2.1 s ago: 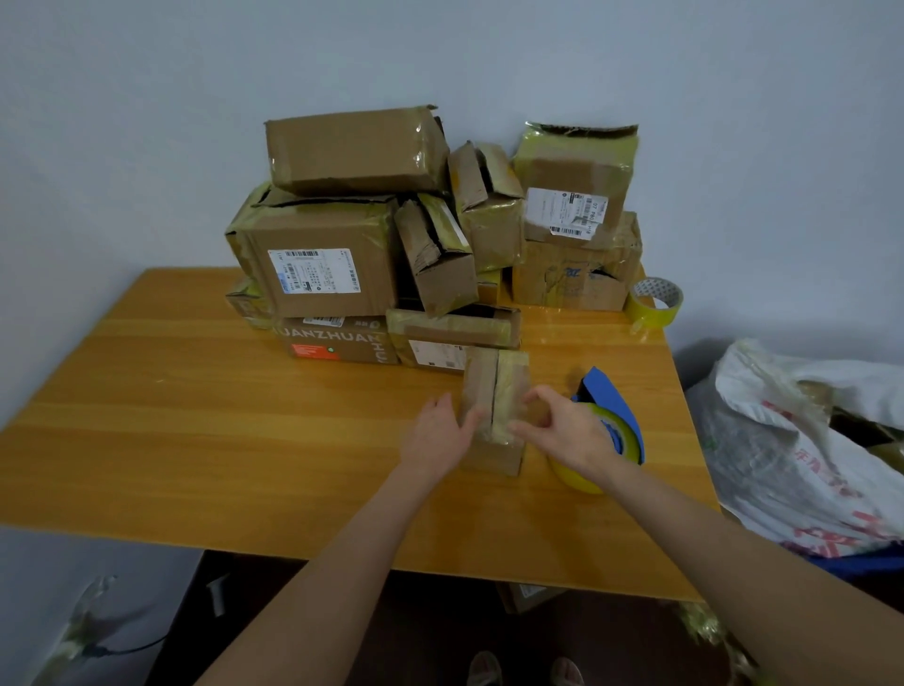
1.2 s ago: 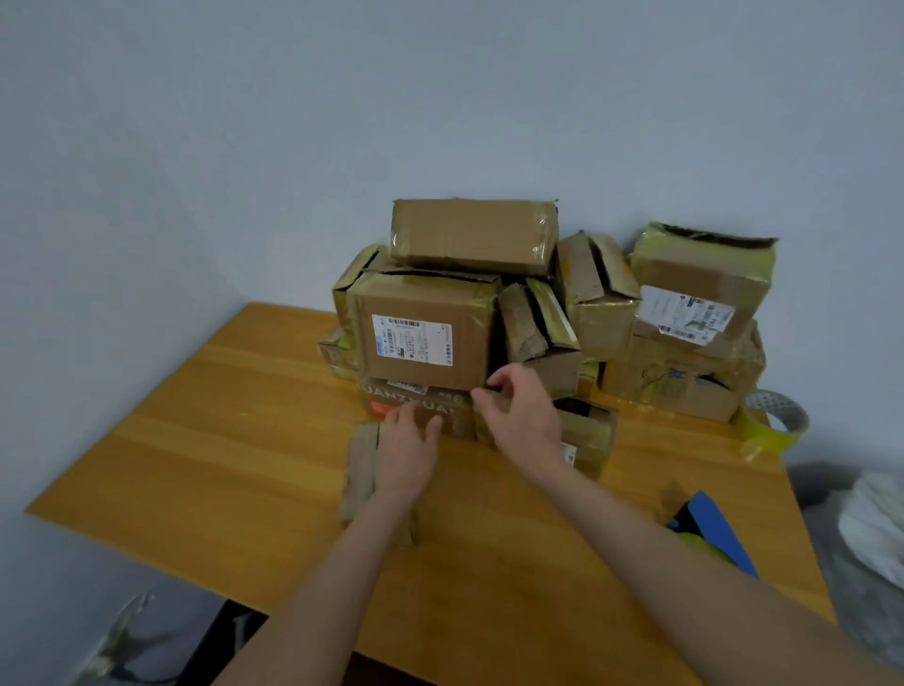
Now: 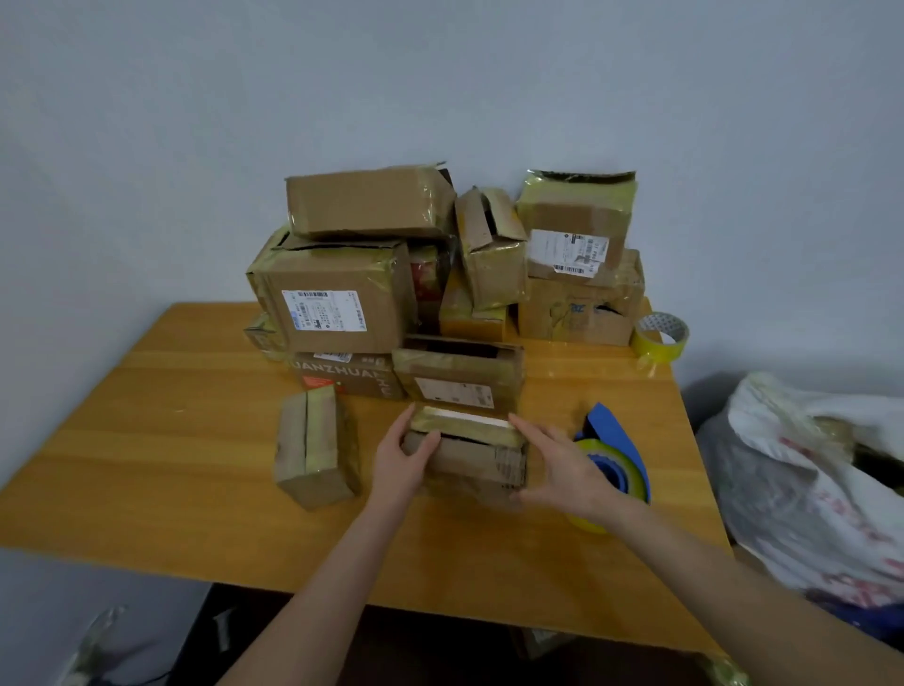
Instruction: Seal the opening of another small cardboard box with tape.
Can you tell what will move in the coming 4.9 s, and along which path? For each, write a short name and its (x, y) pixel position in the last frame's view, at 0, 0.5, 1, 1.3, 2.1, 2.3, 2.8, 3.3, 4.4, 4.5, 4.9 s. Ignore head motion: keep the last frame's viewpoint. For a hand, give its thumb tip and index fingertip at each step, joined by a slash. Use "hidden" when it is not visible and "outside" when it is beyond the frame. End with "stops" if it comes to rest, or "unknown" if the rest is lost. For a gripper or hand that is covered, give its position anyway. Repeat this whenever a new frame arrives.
small cardboard box with white label: (466, 450) (500, 483) (496, 480) (506, 469) (510, 485) (501, 488) (501, 488) (501, 488) (515, 483) stops
blue tape dispenser with yellow tape roll: (612, 464) (602, 471) (599, 469) (609, 459) (534, 439) (532, 440) (532, 444) (555, 442) (540, 448) (535, 446) (546, 445)
left hand: (438, 430)/(415, 401) (499, 498)/(461, 438) (482, 495)/(466, 441) (492, 485)/(473, 434) (486, 493)/(486, 460) (464, 448)/(462, 443) (474, 442)/(475, 441) (422, 435)/(422, 448) (491, 478)/(475, 426) (490, 487)/(468, 433) (482, 491)/(469, 438)
right hand: (507, 495)/(511, 410) (608, 476)/(638, 489) (605, 479)/(613, 471) (603, 471)/(622, 449) (538, 461)/(536, 406) (540, 462)/(532, 407) (543, 467)/(529, 411) (555, 457)/(542, 404) (524, 461)/(521, 405) (518, 463)/(521, 404) (546, 458)/(523, 399)

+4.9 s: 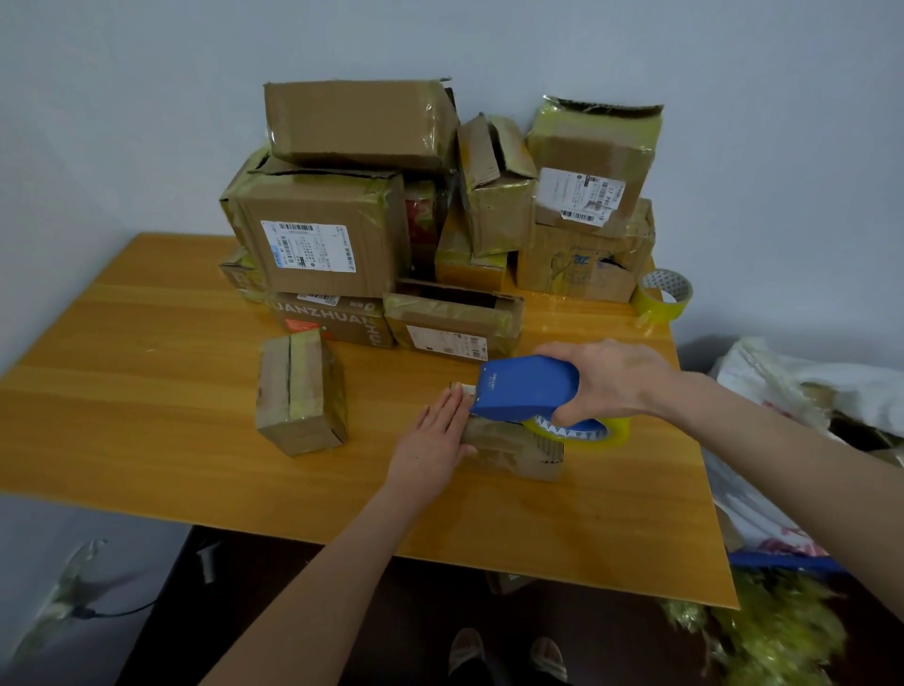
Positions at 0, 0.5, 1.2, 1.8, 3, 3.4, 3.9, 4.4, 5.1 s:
small cardboard box with white label: (508, 436) (508, 431) (490, 426) (487, 429) (478, 425) (475, 425) (470, 421) (505, 412) (506, 414)
blue tape dispenser with yellow tape roll: (548, 399) (597, 422) (582, 420) (629, 444) (607, 457) (611, 456) (620, 461) (643, 421) (637, 393)
left hand: (474, 441)/(464, 388) (497, 448)/(490, 390) (476, 439)/(490, 392) (464, 450)/(485, 408) (516, 455)/(526, 400) (518, 458)/(526, 401) (532, 438)/(507, 388) (519, 466)/(530, 404) (522, 399)/(499, 360)
right hand: (546, 412)/(525, 350) (600, 436)/(577, 376) (586, 439)/(563, 377) (644, 473)/(612, 412) (614, 477)/(593, 431) (606, 472)/(589, 430) (608, 464)/(604, 426) (650, 420)/(640, 386) (647, 412)/(625, 353)

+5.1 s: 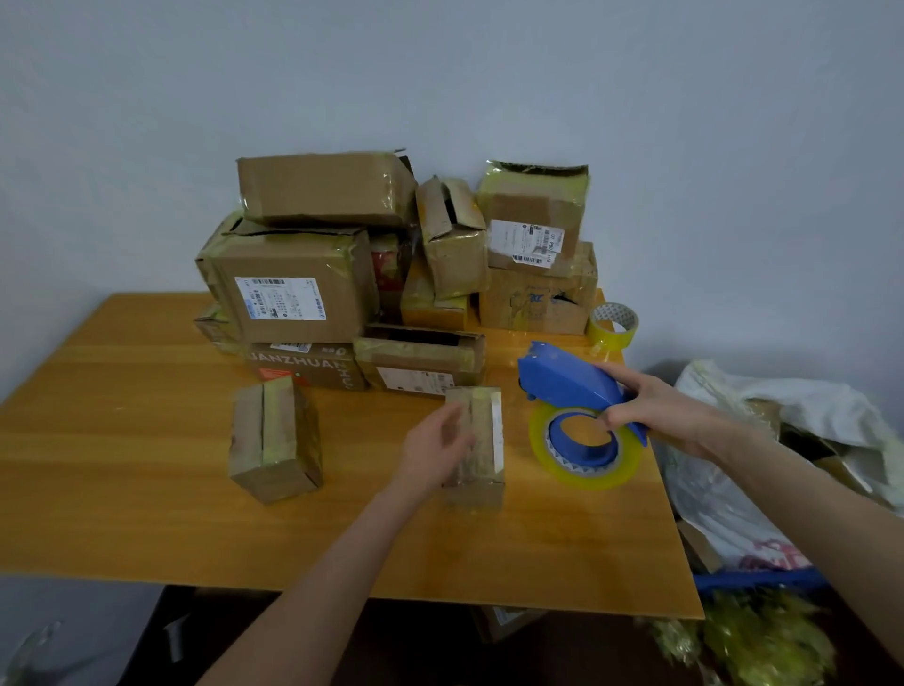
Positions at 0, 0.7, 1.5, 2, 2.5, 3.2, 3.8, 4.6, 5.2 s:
blue tape dispenser with yellow tape roll: (582, 413) (539, 449) (573, 474) (577, 476) (554, 481) (555, 485) (590, 486) (561, 492) (591, 447)
left hand: (483, 428)/(461, 393) (462, 425)/(466, 435) (400, 456)/(402, 467) (412, 462)/(413, 475) (407, 466)/(408, 479) (443, 475)/(450, 436) (461, 513)/(476, 448) (468, 516)/(483, 449) (480, 510)/(477, 447)
right hand: (592, 430)/(569, 378) (542, 481)/(519, 422) (577, 493)/(553, 435) (579, 493)/(558, 435) (554, 497)/(535, 444) (550, 501)/(539, 451) (592, 508)/(570, 444) (555, 506)/(541, 467) (569, 428)/(578, 417)

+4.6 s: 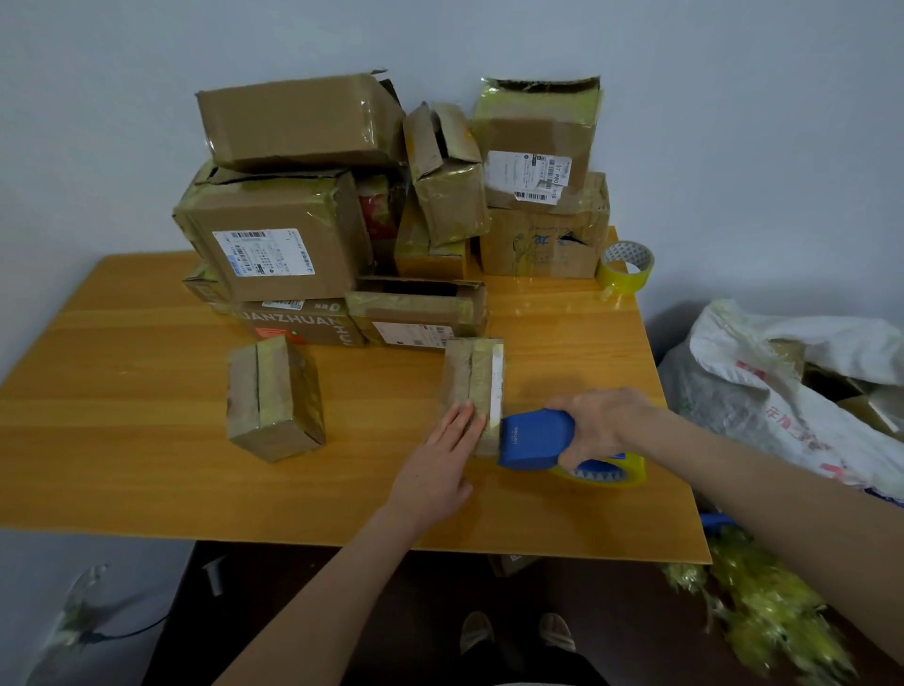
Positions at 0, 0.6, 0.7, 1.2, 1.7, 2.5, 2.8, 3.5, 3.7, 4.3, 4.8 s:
small cardboard box with white label: (472, 396) (471, 396) (472, 395) (470, 395) (470, 395) (471, 393) (472, 393) (467, 393) (471, 390) (465, 424) (472, 407)
blue tape dispenser with yellow tape roll: (566, 446) (598, 399) (591, 388) (561, 400) (573, 404) stops
left hand: (470, 471)/(484, 404) (482, 465)/(478, 402) (489, 447)/(478, 394) (423, 424)/(421, 390) (471, 451)/(464, 405) (456, 439)/(433, 417) (460, 440)/(437, 378) (448, 406)/(431, 396) (471, 409)/(420, 374) (428, 426)/(452, 362) (498, 442)/(456, 377)
right hand: (560, 460)/(546, 421) (575, 380)/(585, 367) (574, 367)/(591, 363) (582, 372)/(579, 406) (472, 453)/(478, 408) (480, 437)/(492, 408) (483, 442)/(492, 409) (488, 446)/(480, 413) (488, 467)/(454, 430) (474, 422)/(488, 388) (493, 406)/(506, 403)

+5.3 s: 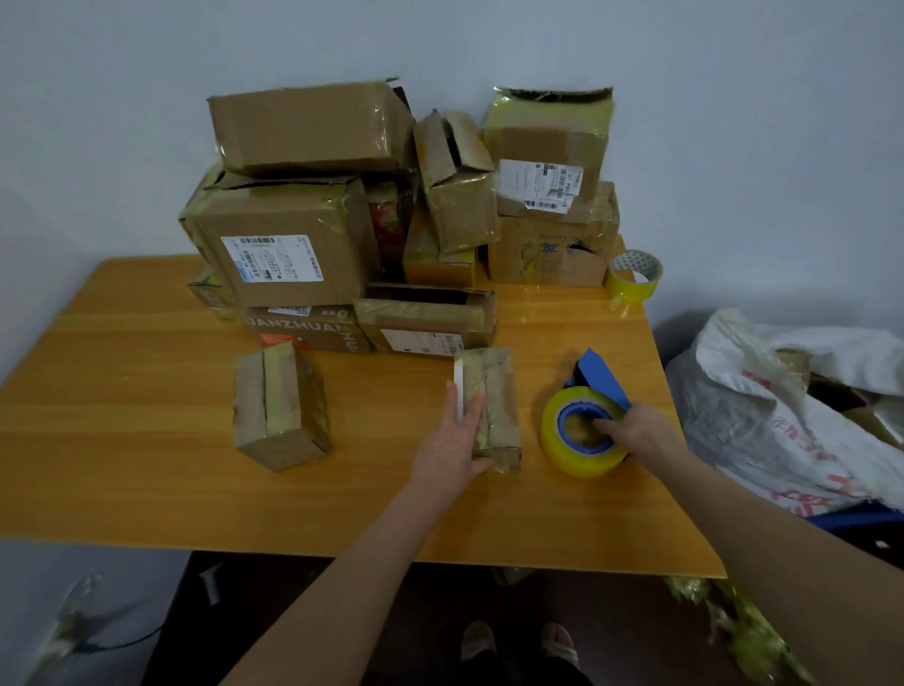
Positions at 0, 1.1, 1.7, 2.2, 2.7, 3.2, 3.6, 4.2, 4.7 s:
blue tape dispenser with yellow tape roll: (586, 417) (575, 397) (554, 421) (620, 437) (593, 443) (586, 446) (587, 447) (605, 458) (585, 456)
left hand: (492, 460)/(477, 386) (480, 345)/(490, 371) (447, 401)/(452, 410) (411, 424)/(415, 441) (414, 423)/(418, 442) (430, 425)/(421, 425) (494, 453)/(514, 405) (492, 473)/(518, 414) (491, 473)/(518, 414)
right hand: (596, 423)/(621, 437) (579, 440)/(578, 368) (566, 459)/(547, 380) (635, 464)/(607, 402) (604, 468)/(585, 413) (602, 472)/(583, 420) (590, 480)/(583, 422) (614, 480)/(597, 441) (591, 480)/(578, 438)

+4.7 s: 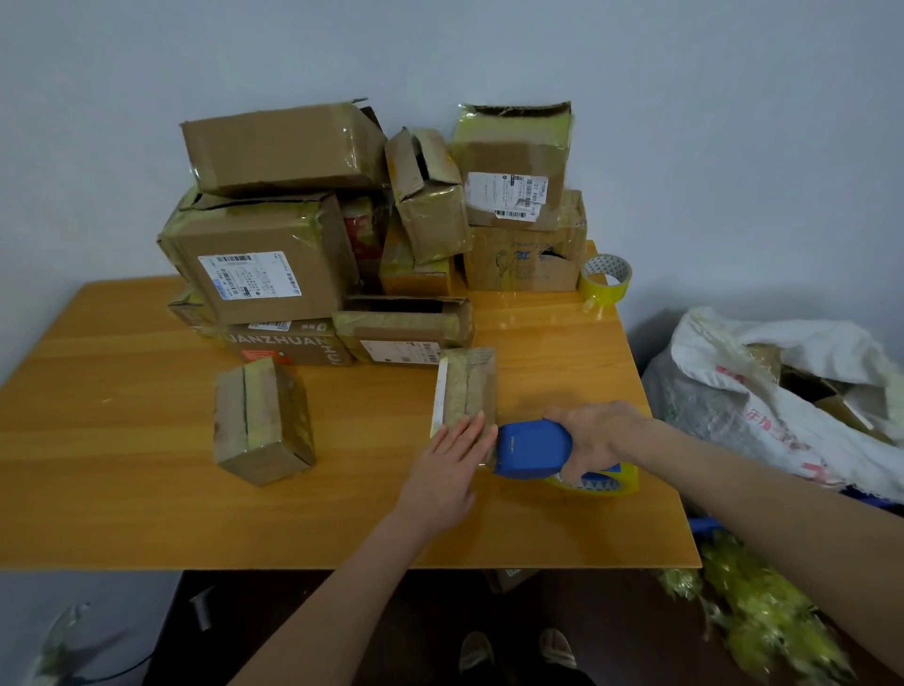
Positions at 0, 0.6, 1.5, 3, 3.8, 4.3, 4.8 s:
small cardboard box with white label: (463, 406) (463, 402) (460, 401) (463, 400) (462, 404) (449, 414) (379, 417)
blue tape dispenser with yellow tape roll: (559, 454) (574, 399) (565, 407) stops
left hand: (470, 475)/(493, 415) (484, 444)/(489, 401) (438, 431)/(443, 425) (460, 456)/(430, 394) (455, 458)/(436, 449) (423, 427)/(415, 423) (224, 444)/(180, 457)
right hand: (566, 477)/(553, 437) (561, 388)/(578, 385) (471, 435)/(493, 402) (477, 450)/(485, 416) (487, 446)/(484, 417) (451, 430)/(473, 441) (382, 433)/(406, 427)

